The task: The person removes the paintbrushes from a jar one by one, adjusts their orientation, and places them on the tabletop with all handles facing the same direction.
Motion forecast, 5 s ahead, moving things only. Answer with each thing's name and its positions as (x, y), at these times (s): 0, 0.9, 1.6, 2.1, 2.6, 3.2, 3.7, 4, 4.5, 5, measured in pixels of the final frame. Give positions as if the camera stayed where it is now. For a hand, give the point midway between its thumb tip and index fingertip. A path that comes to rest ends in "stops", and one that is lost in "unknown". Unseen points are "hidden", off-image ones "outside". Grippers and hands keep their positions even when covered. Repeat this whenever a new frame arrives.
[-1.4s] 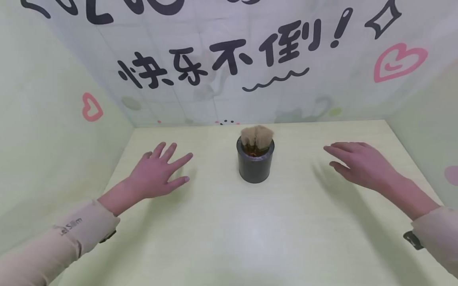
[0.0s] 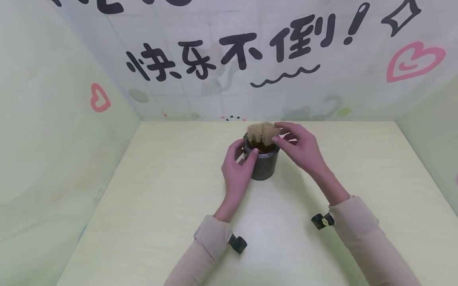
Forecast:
orange-handled paintbrush: hidden (269, 142) (276, 139) (279, 134) (311, 113) (297, 159) (289, 178) (286, 180) (285, 178) (283, 176)
right hand: (267, 133) (273, 133) (287, 122) (293, 116) (334, 89) (299, 134) (287, 150) (284, 154) (284, 152) (284, 129)

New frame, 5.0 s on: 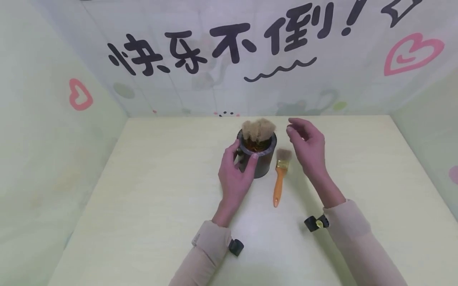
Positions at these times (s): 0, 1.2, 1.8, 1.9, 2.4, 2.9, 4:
orange-handled paintbrush: hidden (264, 137) (263, 139) (263, 139) (262, 140) (268, 135) (305, 117)
right hand: (280, 126) (264, 130) (272, 124) (271, 124) (271, 122) (281, 110) (327, 91)

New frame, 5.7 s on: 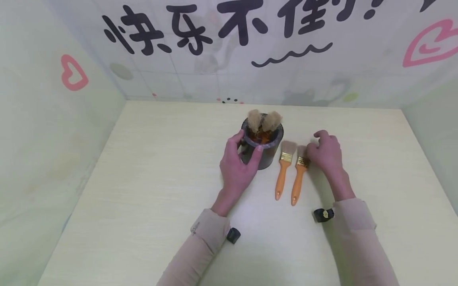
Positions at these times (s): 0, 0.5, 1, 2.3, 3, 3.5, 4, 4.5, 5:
orange-handled paintbrush: hidden hidden hidden (261, 130) (274, 123) (302, 109) (317, 130) (314, 162) (314, 171)
right hand: (306, 140) (298, 116) (255, 116) (269, 112) (296, 92) (336, 78) (339, 100) (322, 136) (317, 146)

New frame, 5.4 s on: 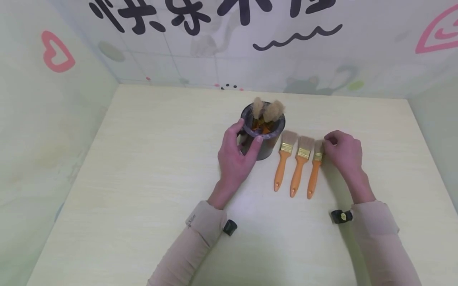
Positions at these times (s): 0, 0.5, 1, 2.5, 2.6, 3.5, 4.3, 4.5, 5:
orange-handled paintbrush: hidden hidden hidden (273, 118) (273, 118) (277, 114) (288, 109) (292, 102) (316, 89)
right hand: (318, 139) (323, 131) (298, 108) (274, 111) (273, 110) (283, 101) (307, 85) (315, 78) (351, 67)

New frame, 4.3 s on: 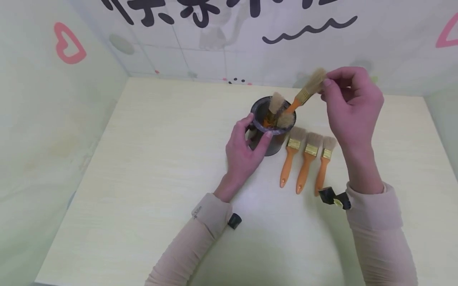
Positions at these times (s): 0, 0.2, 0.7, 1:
orange-handled paintbrush: (297, 104) (302, 98) (328, 84) (349, 85)
right hand: (318, 80) (327, 72) (366, 61) (392, 64)

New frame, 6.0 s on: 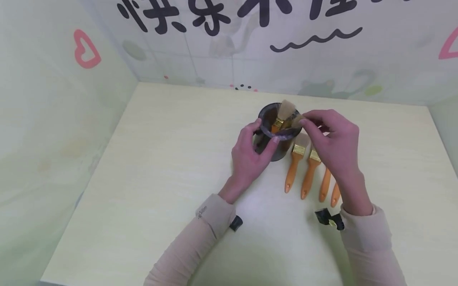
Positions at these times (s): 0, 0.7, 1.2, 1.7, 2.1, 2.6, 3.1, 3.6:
orange-handled paintbrush: (291, 126) (296, 116) (302, 114) (326, 107) (354, 111) (376, 130) (370, 157) (364, 169)
right hand: (294, 120) (310, 107) (325, 98) (355, 93) (393, 89) (405, 105) (382, 125) (368, 136)

